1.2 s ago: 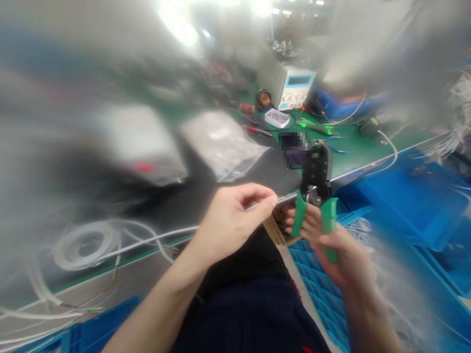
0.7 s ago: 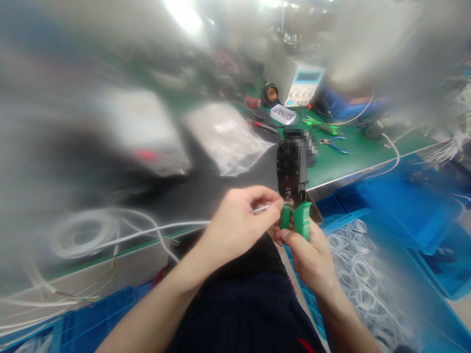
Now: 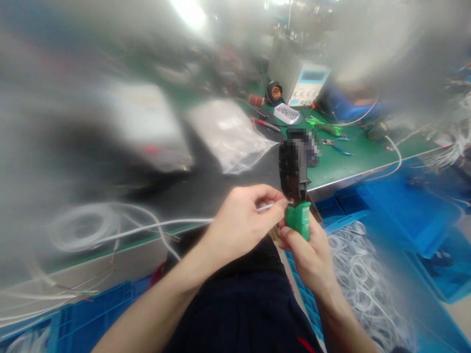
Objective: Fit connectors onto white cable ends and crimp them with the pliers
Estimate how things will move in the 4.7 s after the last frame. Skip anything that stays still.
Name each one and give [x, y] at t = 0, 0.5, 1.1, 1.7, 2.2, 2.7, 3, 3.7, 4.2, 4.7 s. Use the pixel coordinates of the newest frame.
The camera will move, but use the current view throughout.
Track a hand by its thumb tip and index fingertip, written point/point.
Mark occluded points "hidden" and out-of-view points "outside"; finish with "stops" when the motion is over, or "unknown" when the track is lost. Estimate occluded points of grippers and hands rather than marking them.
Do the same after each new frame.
green-handled crimping pliers: [296, 192] [296, 191] [297, 194] [347, 171] [335, 170] stops
coiled white cable: [84, 227] [83, 228] [83, 228] [60, 231] [40, 231] [33, 231] [39, 234] [43, 235] [37, 238] [34, 240]
clear plastic connector: hidden hidden hidden hidden hidden hidden [256, 172] [244, 212] [238, 217] [241, 216]
left hand: [284, 204]/[288, 208] [283, 204]/[288, 208] [286, 205]/[289, 210] [256, 201]/[258, 209] [216, 206]/[216, 226] [211, 211]/[216, 221] [221, 215]/[228, 219] [233, 216]/[236, 220] [234, 217]/[239, 230] [233, 219]/[238, 231]
right hand: [283, 226]/[281, 220] [284, 226]/[282, 220] [285, 227]/[284, 223] [336, 183]/[352, 181] [290, 165]/[292, 161] [245, 158]/[244, 159] [252, 169]/[256, 170] [246, 208]/[246, 204] [242, 219]/[240, 209] [244, 222]/[245, 208]

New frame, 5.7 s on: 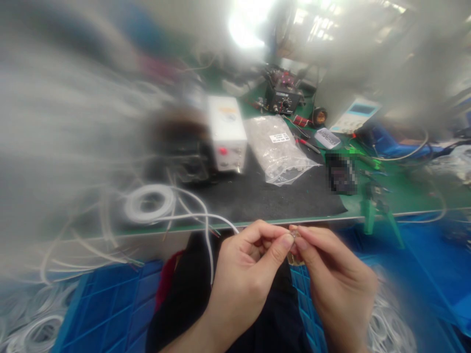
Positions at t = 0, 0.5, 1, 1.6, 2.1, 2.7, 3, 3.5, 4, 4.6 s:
coiled white cable: [149, 204] [147, 205] [146, 205] [129, 208] [120, 211] [120, 212] [123, 211] [138, 207] stops
clear plastic connector: [294, 234] [291, 235] [285, 237] [245, 193] [217, 198] [201, 209] [189, 208] [188, 186] [190, 186] [192, 184]
left hand: [294, 236]/[295, 244] [291, 241]/[293, 244] [290, 243]/[285, 245] [247, 213]/[243, 213] [206, 194]/[219, 184] [196, 209]/[203, 202] [185, 204]/[194, 198] [166, 225]/[167, 217] [167, 224]/[168, 219] [163, 228]/[167, 223]
right hand: [295, 242]/[296, 233] [294, 244]/[293, 236] [289, 244]/[287, 238] [241, 239]/[240, 238] [220, 237]/[215, 249] [202, 232]/[205, 247] [185, 229]/[192, 243] [184, 200]/[192, 211] [185, 194]/[193, 206] [188, 188]/[195, 200]

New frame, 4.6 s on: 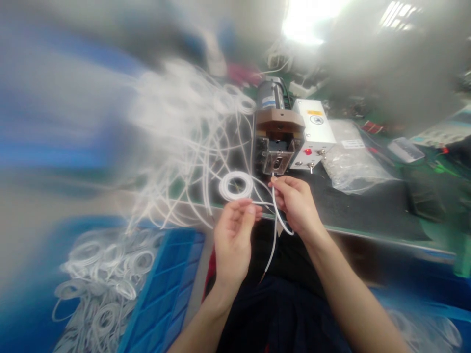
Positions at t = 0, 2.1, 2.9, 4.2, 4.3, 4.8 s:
coiled white cable: hidden hidden [241, 85] [244, 151] [246, 160] [253, 165]
left hand: [255, 207]/[251, 203] [261, 218]/[267, 213] [269, 236]/[282, 238] [330, 225]/[326, 223] [331, 228]/[326, 229] [323, 233]/[328, 234]

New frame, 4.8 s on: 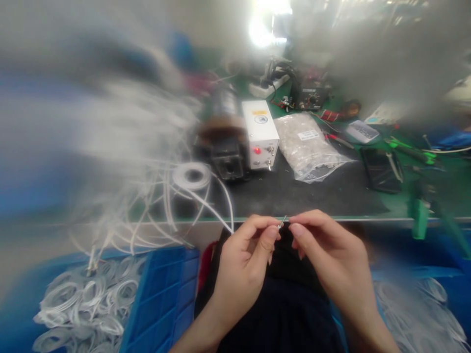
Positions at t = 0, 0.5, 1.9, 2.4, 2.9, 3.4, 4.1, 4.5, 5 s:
coiled white cable: [192, 176] [186, 176] [183, 177] [183, 178] [183, 177] [183, 178] [178, 179] stops
left hand: [275, 229]/[281, 229] [266, 225]/[269, 223] [271, 230]/[273, 228] [273, 233]/[276, 231] [273, 235]/[277, 233] [267, 234]/[271, 232] [253, 226]/[258, 222] [252, 224]/[255, 228] [248, 221]/[250, 224]
right hand: [293, 226]/[289, 227] [284, 232]/[280, 229] [281, 232]/[281, 232] [280, 231]/[279, 235] [281, 229]/[281, 236] [277, 233]/[276, 235] [258, 240]/[254, 248] [256, 243]/[253, 249] [252, 244]/[248, 248]

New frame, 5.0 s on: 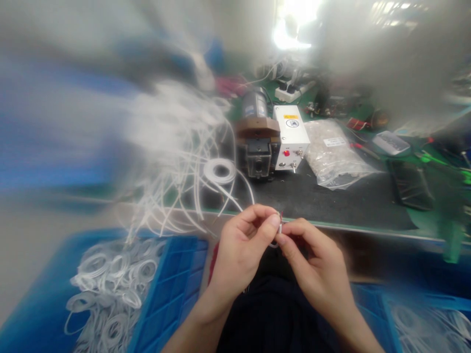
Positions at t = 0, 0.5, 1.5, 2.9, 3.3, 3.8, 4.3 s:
coiled white cable: [219, 171] [219, 171] [245, 198] [308, 193] stops
left hand: [278, 216]/[279, 219] [277, 217]/[278, 218] [246, 217]/[256, 207] [296, 225]/[298, 232] [296, 224]/[296, 231] [296, 225]/[301, 229] [298, 236]/[300, 237]
right hand: [279, 239]/[276, 242] [278, 236]/[276, 241] [358, 200]/[360, 204] [291, 242]/[292, 252] [290, 243]/[293, 254] [290, 240]/[293, 251] [296, 246]/[298, 244]

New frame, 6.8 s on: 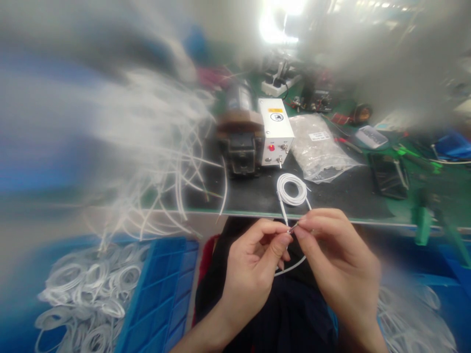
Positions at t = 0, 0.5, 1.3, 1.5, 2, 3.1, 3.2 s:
left hand: [289, 234]/[291, 235] [285, 239]/[292, 233] [278, 237]/[284, 234] [279, 235]/[284, 233] [279, 237]/[285, 233] [279, 242]/[285, 235] [279, 242]/[285, 235]
right hand: [299, 232]/[299, 229] [295, 239]/[297, 235] [284, 240]/[285, 236] [299, 232]/[295, 220] [296, 234]/[288, 222] [296, 233]/[293, 224] [294, 233]/[293, 223]

